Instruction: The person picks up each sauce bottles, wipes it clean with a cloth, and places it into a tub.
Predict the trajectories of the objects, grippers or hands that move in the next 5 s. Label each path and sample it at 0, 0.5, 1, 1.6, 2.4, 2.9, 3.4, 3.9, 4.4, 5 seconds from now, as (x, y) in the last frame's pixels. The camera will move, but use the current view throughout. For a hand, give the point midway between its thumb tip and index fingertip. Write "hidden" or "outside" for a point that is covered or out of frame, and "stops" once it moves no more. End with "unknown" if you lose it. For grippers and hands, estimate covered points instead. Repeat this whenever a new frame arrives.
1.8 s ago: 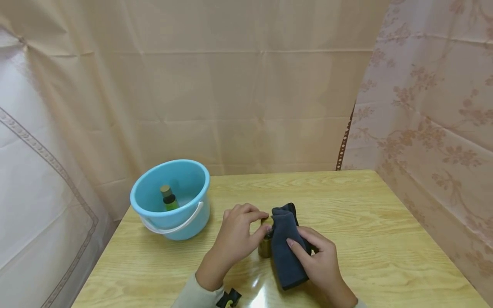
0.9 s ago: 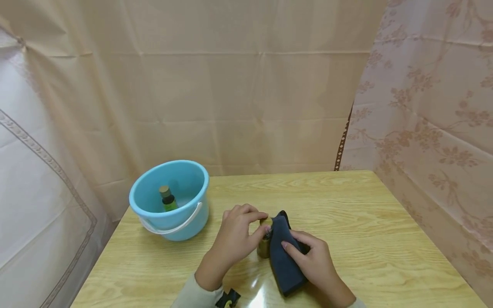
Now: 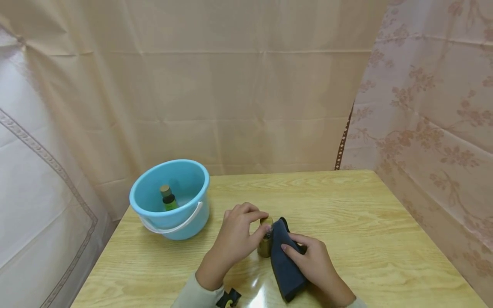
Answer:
dark blue folded cloth: (286, 261) (286, 259) (287, 252) (287, 245) (286, 257) (285, 262) (284, 258) (284, 248) (283, 243) (284, 257)
right hand: (282, 239) (283, 238) (287, 234) (293, 233) (284, 237) (282, 240) (281, 235) (284, 226) (284, 224) (280, 235)

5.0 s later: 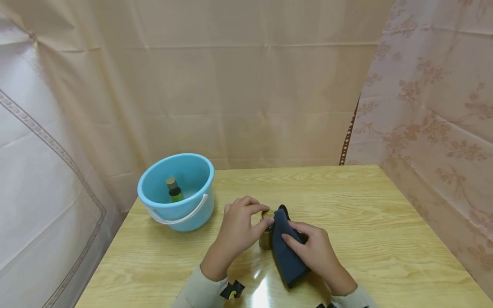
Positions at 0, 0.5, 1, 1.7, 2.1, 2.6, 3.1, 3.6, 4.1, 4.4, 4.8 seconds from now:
dark blue folded cloth: (287, 249) (288, 250) (286, 248) (287, 233) (286, 235) (285, 247) (286, 253) (283, 245) (285, 236) stops

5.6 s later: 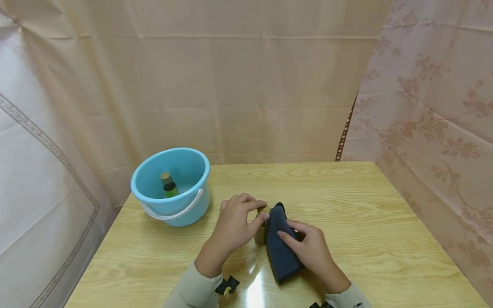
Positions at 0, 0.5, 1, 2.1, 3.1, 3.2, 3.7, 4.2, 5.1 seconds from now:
dark blue folded cloth: (281, 245) (281, 249) (283, 242) (282, 237) (282, 246) (282, 244) (283, 234) (281, 237) (281, 248)

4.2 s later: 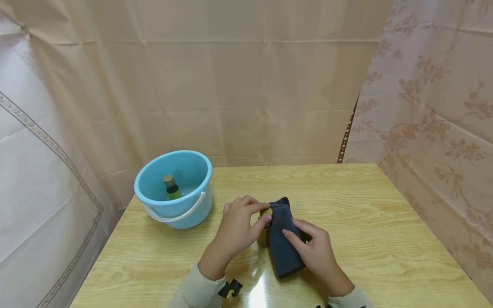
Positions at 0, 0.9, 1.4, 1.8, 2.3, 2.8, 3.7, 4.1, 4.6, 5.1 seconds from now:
dark blue folded cloth: (283, 240) (283, 250) (283, 245) (284, 239) (284, 239) (285, 244) (283, 251) (283, 247) (285, 236) (283, 239)

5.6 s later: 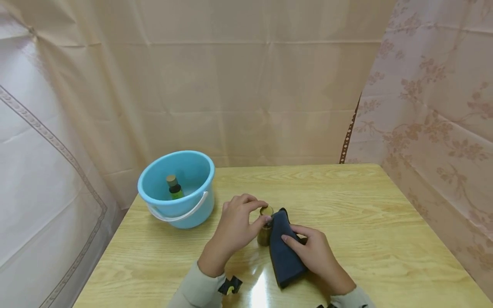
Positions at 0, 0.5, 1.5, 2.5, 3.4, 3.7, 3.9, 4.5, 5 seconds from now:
dark blue folded cloth: (284, 250) (284, 250) (283, 240) (283, 244) (282, 248) (283, 245) (283, 241) (284, 237) (282, 244)

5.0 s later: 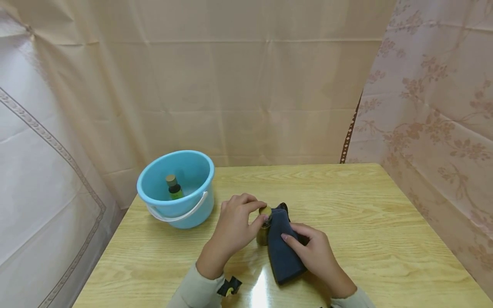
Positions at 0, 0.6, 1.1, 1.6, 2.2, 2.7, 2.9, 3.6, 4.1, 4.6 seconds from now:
dark blue folded cloth: (283, 246) (283, 251) (289, 250) (320, 248) (334, 252) (333, 251) (330, 258) stops
left hand: (269, 211) (268, 210) (269, 212) (268, 213) (268, 213) (268, 213) (266, 207) (169, 173) (164, 174) (166, 178)
right hand: (283, 230) (282, 233) (290, 228) (320, 223) (338, 230) (341, 229) (335, 216) (268, 215) stops

